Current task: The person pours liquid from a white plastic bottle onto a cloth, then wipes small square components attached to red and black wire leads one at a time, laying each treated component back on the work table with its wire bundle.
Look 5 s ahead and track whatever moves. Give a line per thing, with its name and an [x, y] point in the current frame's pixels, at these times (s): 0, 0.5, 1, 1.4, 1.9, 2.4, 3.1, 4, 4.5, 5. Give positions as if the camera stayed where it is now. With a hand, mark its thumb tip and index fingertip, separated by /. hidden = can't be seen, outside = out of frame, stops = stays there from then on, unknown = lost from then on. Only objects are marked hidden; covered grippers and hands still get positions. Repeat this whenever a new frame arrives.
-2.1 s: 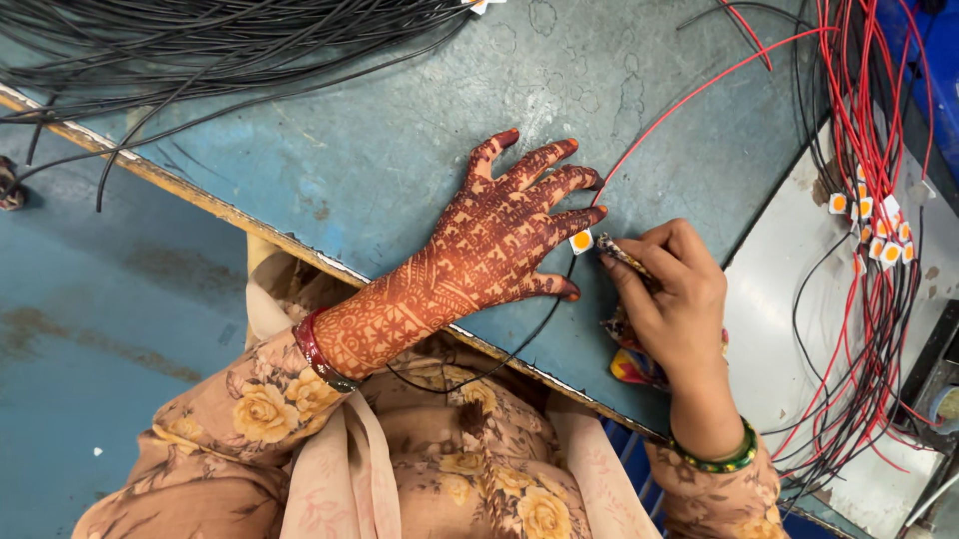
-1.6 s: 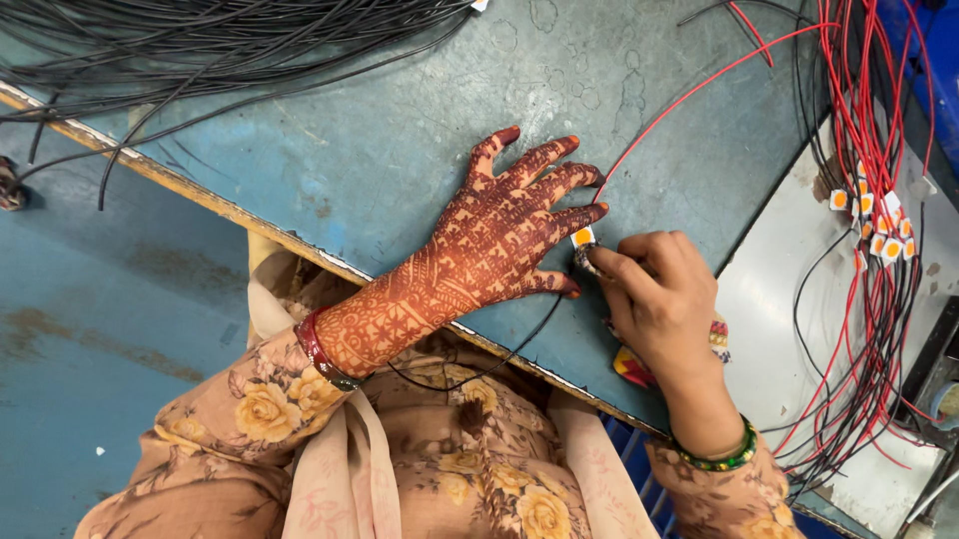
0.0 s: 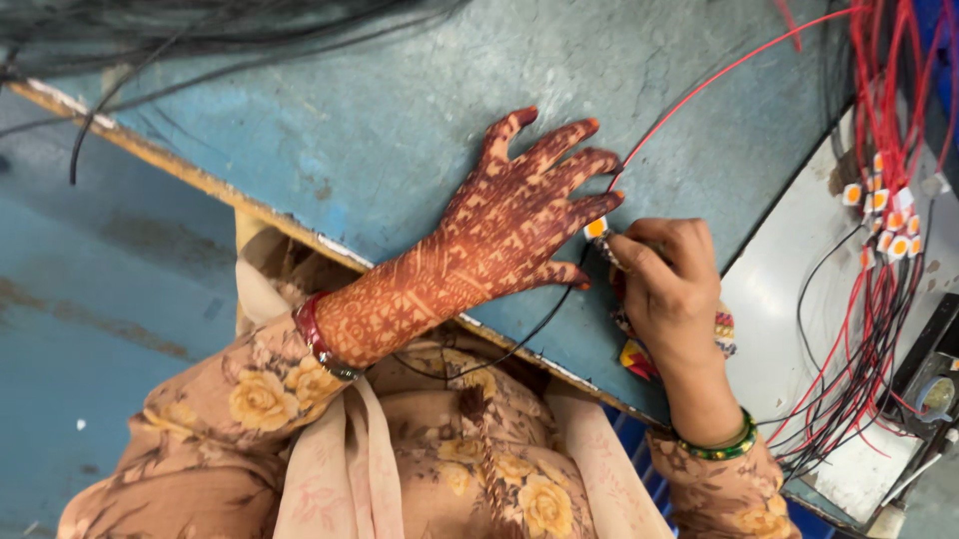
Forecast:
multicolored patterned cloth: [638, 338] [638, 343] [637, 339] [636, 340] [637, 338] [637, 335] [640, 318] [655, 305] [653, 300] [651, 295]
left hand: [576, 286]/[610, 198] [578, 281]/[614, 193] [575, 277]/[610, 191] [577, 275]/[612, 189] [578, 275]/[614, 191] [579, 270]/[614, 187] [572, 272]/[608, 190] [578, 272]/[615, 183] [580, 269]/[620, 181] [577, 269]/[607, 184]
right hand: [627, 252]/[613, 240] [628, 251]/[615, 240] [639, 243]/[626, 240] [625, 243]/[618, 233] [631, 242]/[623, 235] [635, 238]/[629, 232] [647, 224]/[651, 220] [610, 231]/[633, 213] [605, 232]/[622, 216] [621, 229]/[637, 211]

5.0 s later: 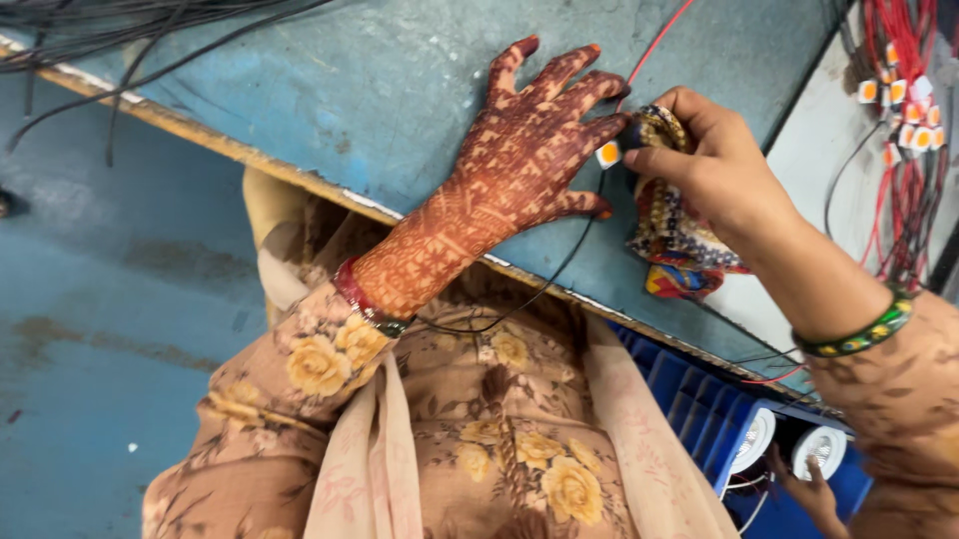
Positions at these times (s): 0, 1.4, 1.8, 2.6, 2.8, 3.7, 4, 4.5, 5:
multicolored patterned cloth: [674, 228] [654, 271] [648, 279] [652, 283] [649, 281] [644, 259] [642, 274] [635, 264] [656, 252]
square LED chip with red and black leads: [608, 154] [600, 170] [598, 168] [599, 170] [598, 168] [596, 169] [593, 167] [590, 165] [586, 161]
left hand: [596, 211]/[616, 118] [587, 233]/[610, 135] [584, 232]/[609, 136] [583, 234]/[610, 135] [584, 233]/[610, 132] [585, 234]/[610, 132] [580, 234]/[607, 133] [578, 229]/[603, 131] [582, 223]/[604, 127]
right hand: [635, 166]/[649, 145] [638, 201]/[633, 184] [613, 206]/[616, 180] [623, 211]/[622, 188] [624, 201]/[624, 180] [645, 190]/[641, 171] [618, 205]/[613, 183] [625, 197]/[622, 176] [673, 180]/[690, 186]

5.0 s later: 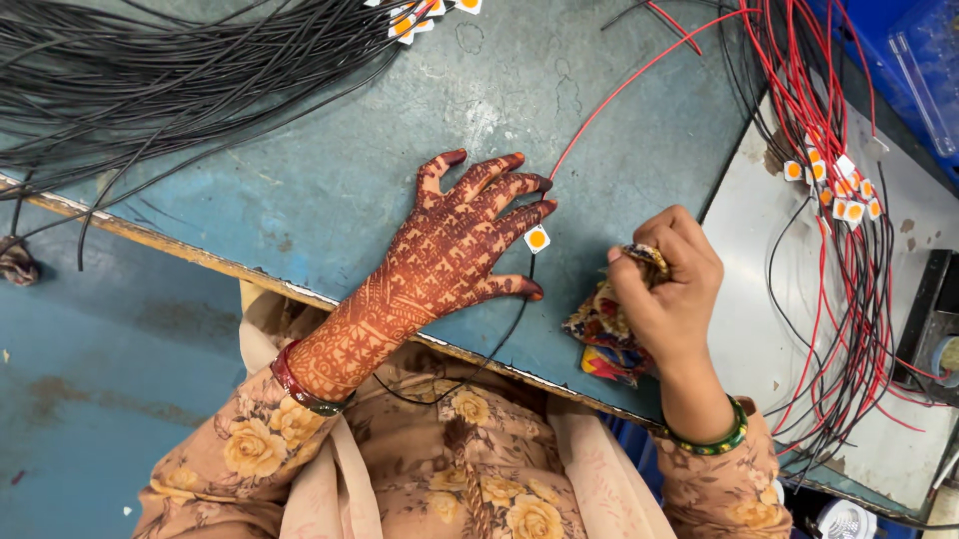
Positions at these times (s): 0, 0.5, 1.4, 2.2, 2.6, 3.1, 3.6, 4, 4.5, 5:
multicolored patterned cloth: [611, 322] [533, 444] [769, 485] outside [683, 329] [606, 292] [622, 221] [610, 278] [593, 265] [566, 280]
square LED chip with red and black leads: [536, 238] [541, 233] [797, 205] hidden hidden hidden hidden hidden hidden hidden
square LED chip with red and black leads: hidden hidden hidden hidden hidden hidden outside [534, 172] stops
white plastic bottle: hidden outside outside outside outside outside outside outside outside [484, 8]
left hand: [538, 295]/[550, 208] [556, 206]/[583, 159] [716, 9]/[713, 5] outside [403, 25]/outside outside [488, 12]/outside outside outside [456, 77]/outside
right hand: [622, 253]/[638, 259] [491, 402]/[486, 373] [824, 441]/[814, 425] outside [788, 294]/[764, 277] [651, 217]/[632, 229] [653, 158]/[635, 164] [663, 216]/[653, 222] [649, 202]/[623, 188] [585, 251]/[575, 194]

